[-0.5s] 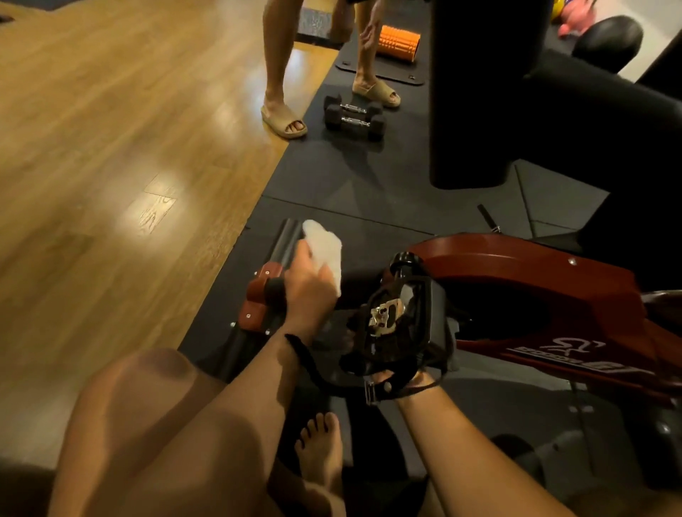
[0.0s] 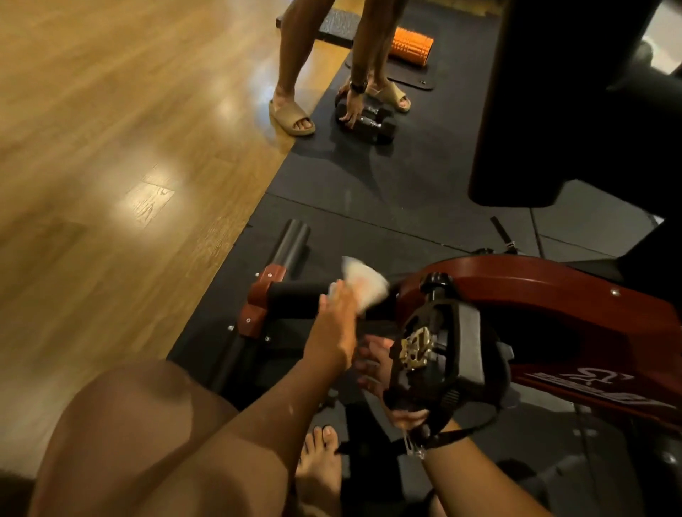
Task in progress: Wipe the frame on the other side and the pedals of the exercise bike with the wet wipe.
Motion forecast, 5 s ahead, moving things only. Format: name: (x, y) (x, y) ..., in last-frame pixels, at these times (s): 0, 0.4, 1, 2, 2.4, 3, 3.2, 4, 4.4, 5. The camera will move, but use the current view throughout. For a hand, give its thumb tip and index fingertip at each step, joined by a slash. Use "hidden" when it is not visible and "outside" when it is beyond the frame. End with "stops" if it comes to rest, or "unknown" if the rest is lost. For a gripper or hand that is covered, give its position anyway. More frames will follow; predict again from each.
white wet wipe: hidden (376, 266) (328, 269) (455, 250) (488, 251) (547, 253) (418, 269) (349, 270) (388, 282) (273, 302)

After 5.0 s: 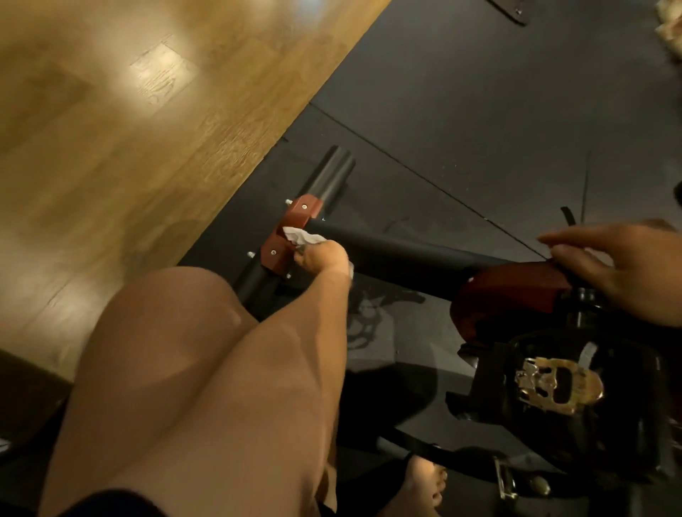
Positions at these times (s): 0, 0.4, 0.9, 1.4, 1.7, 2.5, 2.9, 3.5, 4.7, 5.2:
white wet wipe: (306, 240) (393, 270) (409, 266) (419, 263) (344, 234) (465, 266) (373, 193) (255, 159) (244, 259) (257, 286)
left hand: (322, 247)/(307, 243) (415, 275)/(409, 287) unknown
right hand: (549, 247)/(522, 241) (485, 236)/(479, 241) (539, 244)/(534, 256) (472, 250)/(487, 264) (491, 263)/(490, 265) (500, 254)/(493, 257) (519, 212)/(500, 220) (271, 147)/(296, 149) (243, 294)/(251, 270) (241, 321)/(259, 289)

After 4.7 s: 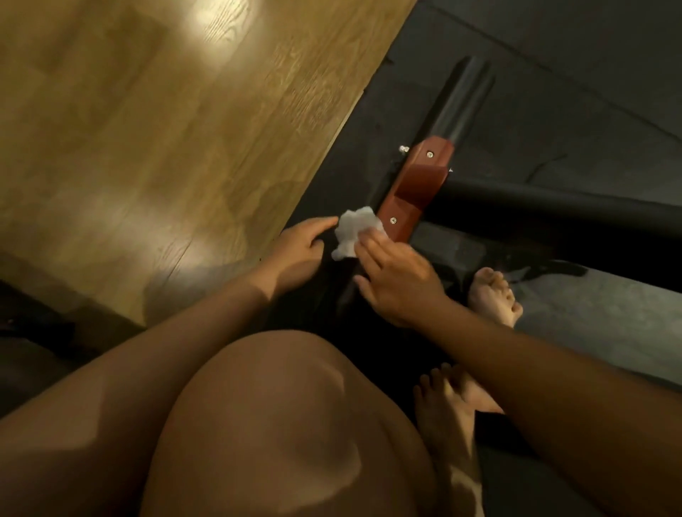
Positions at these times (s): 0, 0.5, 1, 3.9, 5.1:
white wet wipe: (357, 231) (376, 267) (370, 240) (346, 237) hidden
left hand: (318, 243)/(335, 221) (330, 296)/(343, 260) (316, 293)/(339, 252) (336, 242)/(334, 230) unknown
right hand: (359, 275)/(364, 244) (362, 310)/(379, 270) (364, 266)/(369, 268) (406, 250)/(401, 244) unknown

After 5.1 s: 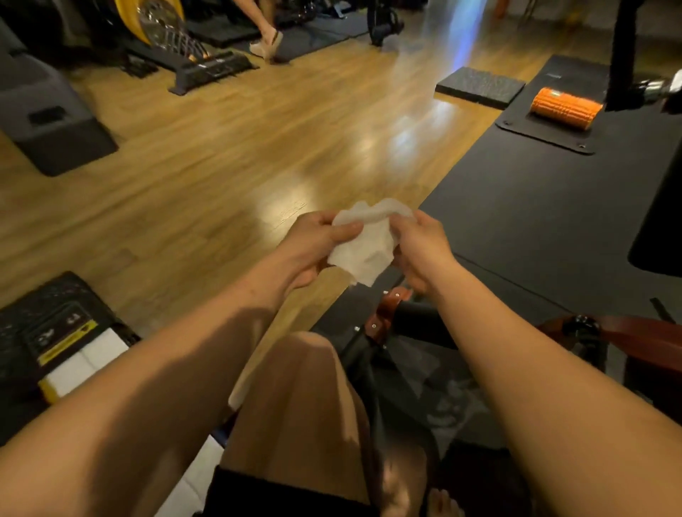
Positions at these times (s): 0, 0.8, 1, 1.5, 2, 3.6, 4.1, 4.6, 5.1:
white wet wipe: (368, 240) (331, 200) (315, 190) (266, 97) outside (389, 16) (424, 122) (412, 263) (418, 289)
left hand: (360, 230)/(357, 223) (311, 192)/(313, 197) (299, 184)/(298, 183) (251, 88)/(254, 97) outside (403, 10)/(414, 22) (443, 121)/(437, 138) (420, 263)/(415, 272) (421, 280)/(426, 296)
right hand: (388, 220)/(385, 215) (330, 200)/(327, 199) (313, 185)/(311, 187) (270, 89)/(272, 100) outside (362, 15)/(376, 24) (413, 112)/(406, 129) (398, 253)/(397, 267) (411, 274)/(410, 287)

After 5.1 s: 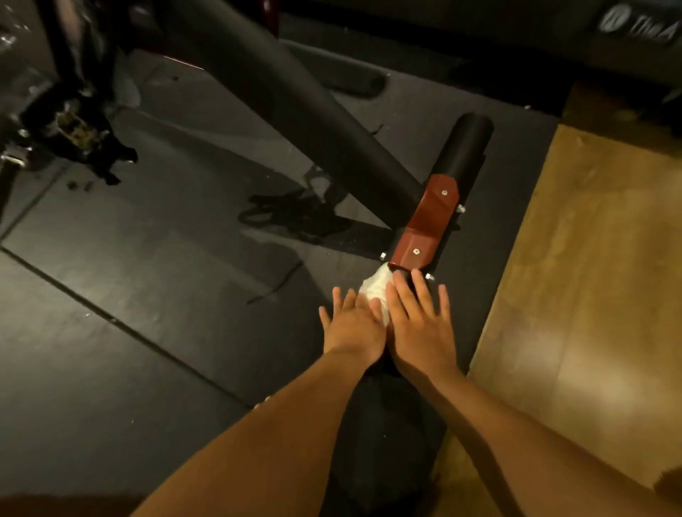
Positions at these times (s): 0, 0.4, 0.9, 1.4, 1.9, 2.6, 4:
white wet wipe: (376, 290) (400, 264) (373, 278) (378, 283) (397, 300) (411, 279) (433, 293)
left hand: (373, 302)/(358, 290) (395, 278)/(386, 254) (371, 305)/(372, 303) (374, 317)/(374, 299) (379, 334)/(385, 302) (363, 280)/(362, 274) (376, 271)/(382, 267)
right hand: (390, 327)/(392, 287) (404, 274)/(406, 273) (393, 324)/(373, 298) (398, 330)/(381, 295) (400, 319)/(402, 296) (379, 301)/(408, 285) (384, 293)/(425, 286)

